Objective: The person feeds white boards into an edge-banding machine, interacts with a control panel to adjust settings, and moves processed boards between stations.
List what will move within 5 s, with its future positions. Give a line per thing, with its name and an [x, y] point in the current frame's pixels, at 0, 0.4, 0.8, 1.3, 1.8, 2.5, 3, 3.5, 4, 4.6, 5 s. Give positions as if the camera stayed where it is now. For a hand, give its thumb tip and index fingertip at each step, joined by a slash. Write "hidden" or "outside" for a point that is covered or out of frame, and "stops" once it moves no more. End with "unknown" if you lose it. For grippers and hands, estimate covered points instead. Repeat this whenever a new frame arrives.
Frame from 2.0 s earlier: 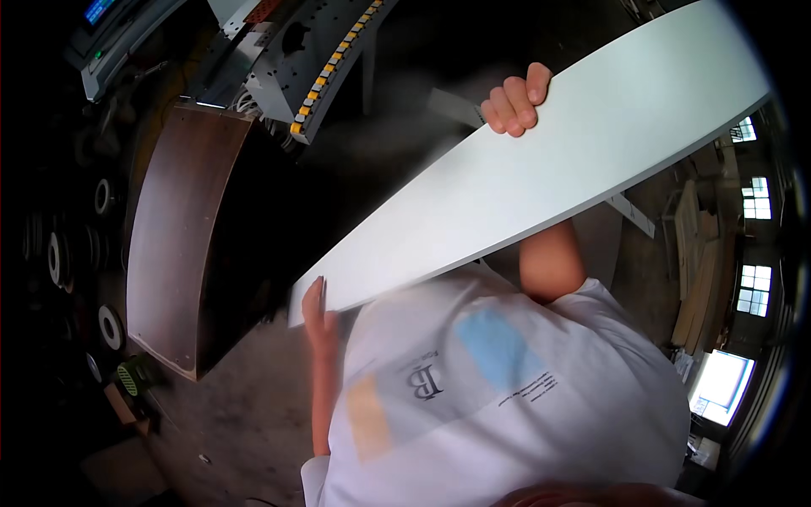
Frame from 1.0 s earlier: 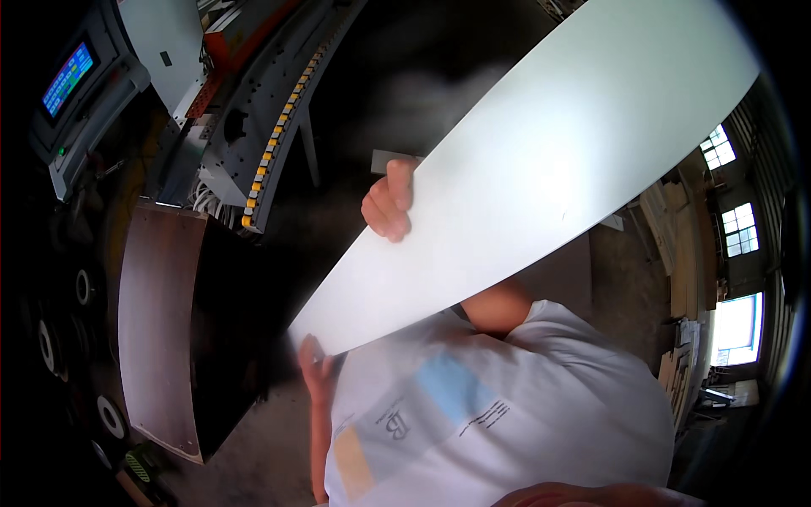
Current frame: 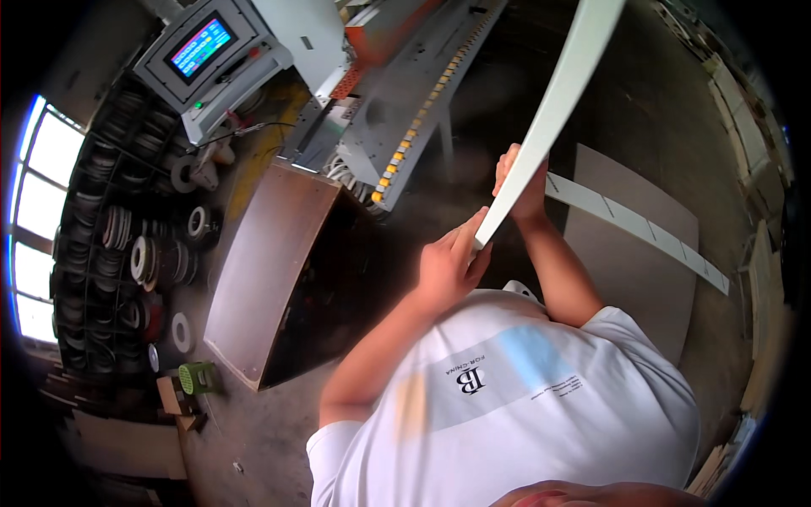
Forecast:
long white board with printed film: [517, 177] [371, 155] [304, 254] [268, 276] [305, 248] [344, 183] [346, 183] [388, 199] [415, 188] [521, 129] [538, 133]
left hand: [486, 247]/[485, 210] [440, 210]/[432, 198] [358, 261]/[339, 245] [309, 265]/[310, 250] [319, 269]/[326, 253] [287, 295]/[294, 282] [269, 300]/[273, 294] [289, 297]/[277, 306] [262, 275]/[270, 282] [272, 215]/[280, 233] [278, 218]/[290, 235]
right hand: [536, 146]/[509, 160] [449, 154]/[441, 168] [357, 208]/[387, 193] [295, 214]/[325, 192] [299, 212]/[313, 192] [450, 84]/[452, 92] [436, 97]/[438, 107] [500, 117]/[500, 125] [552, 91]/[550, 103] [661, 98]/[645, 90] [668, 108]/[653, 96]

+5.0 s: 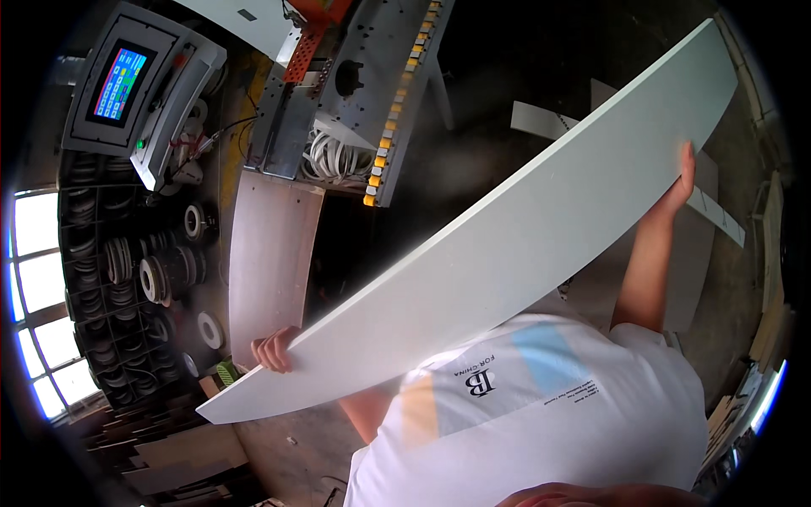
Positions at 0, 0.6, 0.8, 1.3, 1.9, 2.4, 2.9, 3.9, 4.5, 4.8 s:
long white board with printed film: [466, 279] [427, 249] [442, 234] [390, 268] [334, 272] [285, 258] [269, 247] [273, 214] [273, 268] [273, 261]
left hand: [255, 356]/[268, 367] [269, 326]/[272, 330] [301, 313]/[302, 308] [320, 328]/[322, 313] [337, 300]/[350, 293] [306, 282]/[308, 288] [295, 265]/[279, 259] [302, 220]/[272, 212] [294, 265]/[304, 266] [275, 349]/[289, 344]
right hand: [687, 149]/[669, 123] [646, 109]/[668, 105] [603, 96]/[620, 92] [503, 111]/[522, 126] [382, 138]/[401, 138] [351, 145]/[358, 142] [326, 127]/[341, 137] [341, 74]/[355, 87] [311, 159]/[327, 168] [293, 221]/[307, 227]

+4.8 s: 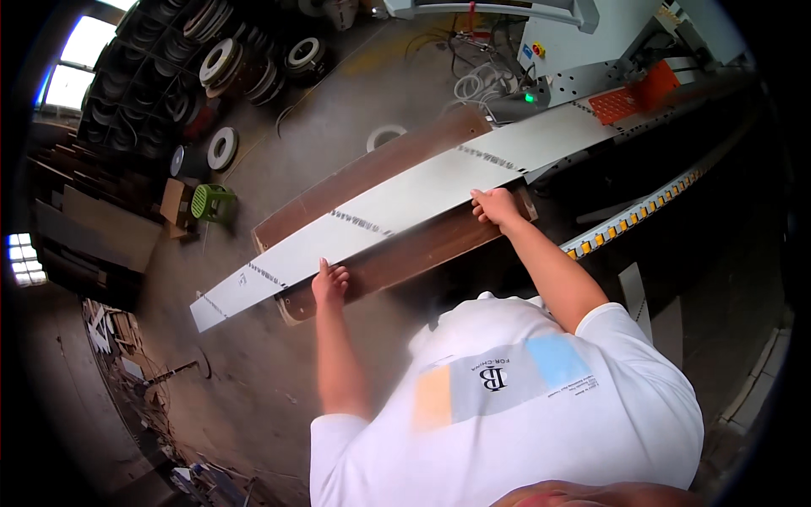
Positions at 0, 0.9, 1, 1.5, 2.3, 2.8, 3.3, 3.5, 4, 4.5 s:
long white board with printed film: [412, 193] [410, 195] [411, 194] [391, 208] [374, 215] [335, 231] [317, 249] [307, 253] [284, 270] [269, 288]
left hand: [324, 257]/[340, 263] [310, 265]/[323, 271] [306, 267]/[319, 272] [282, 281]/[295, 284] [242, 322]/[239, 317] [226, 316]/[226, 311] [228, 314]/[230, 310] [227, 313]/[228, 310] [219, 321]/[220, 316] [233, 325]/[234, 322]
right hand: [473, 190]/[475, 205] [487, 173]/[491, 191] [454, 188]/[459, 205] [393, 218]/[395, 235] [336, 247]/[340, 262] [306, 265]/[311, 279] [304, 266]/[312, 282] [296, 303]/[306, 311] [384, 459]/[388, 457] [412, 465]/[425, 458]

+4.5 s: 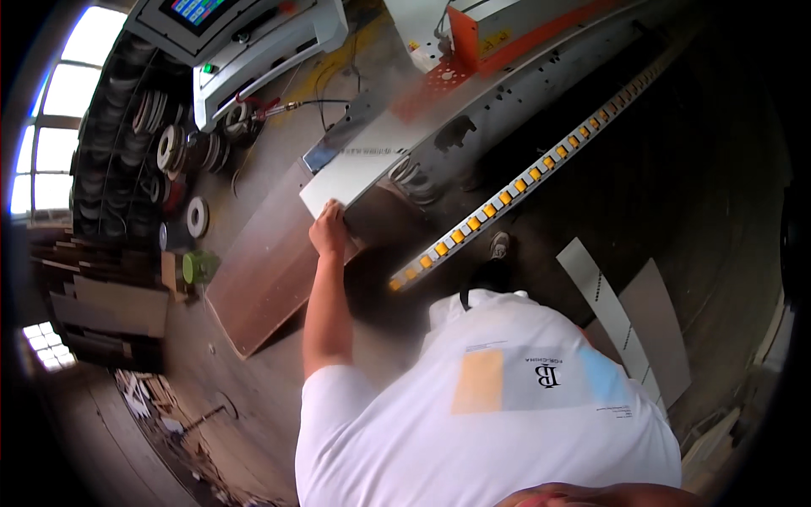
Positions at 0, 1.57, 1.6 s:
left hand: [339, 206]/[339, 205] [682, 60]/[680, 59] [681, 51]/[679, 50]
right hand: [560, 298]/[562, 300] [704, 127]/[704, 137] [707, 120]/[707, 130]

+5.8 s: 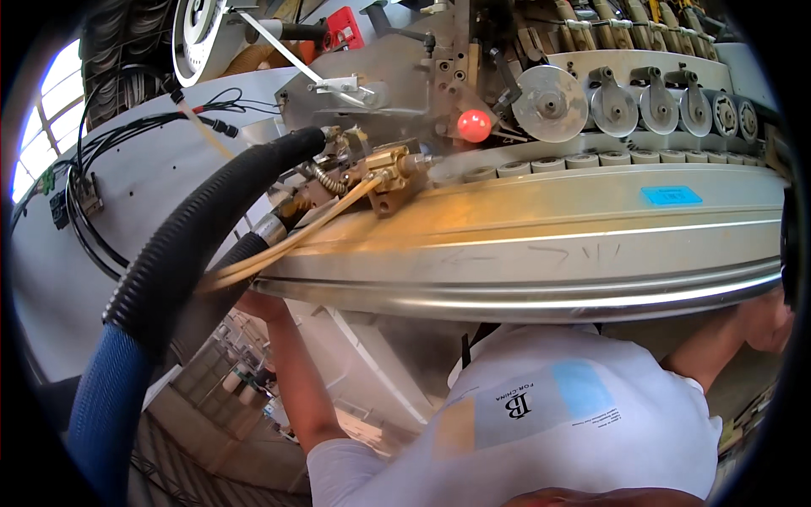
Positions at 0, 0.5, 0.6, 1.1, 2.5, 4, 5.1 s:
long white board with printed film: hidden [365, 357] [365, 357] [365, 357] [363, 349] [323, 377] [336, 370]
left hand: [253, 261]/[237, 257] [259, 271]/[246, 257] [311, 279]/[283, 262] [471, 345]/[474, 337] [362, 302]/[368, 295] [335, 336]/[338, 330] [335, 337]/[337, 330]

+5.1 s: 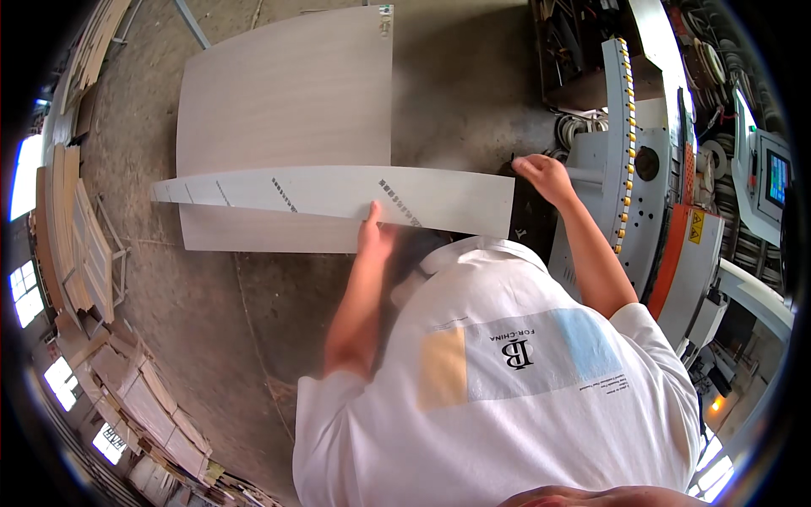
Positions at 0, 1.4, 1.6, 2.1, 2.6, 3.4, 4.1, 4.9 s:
long white board with printed film: [279, 189] [305, 196] [368, 97] outside outside outside outside [686, 23]
left hand: [373, 201]/[383, 201] [314, 194]/[334, 183] [316, 146]/[341, 136] outside outside/[574, 0] outside outside outside/[648, 15]
right hand: [517, 164]/[521, 172] [604, 227]/[617, 241] [616, 240]/[621, 258] [620, 228]/[613, 246] [616, 205]/[602, 217] [651, 103]/[642, 109] [647, 92]/[632, 87] [651, 116]/[640, 107]

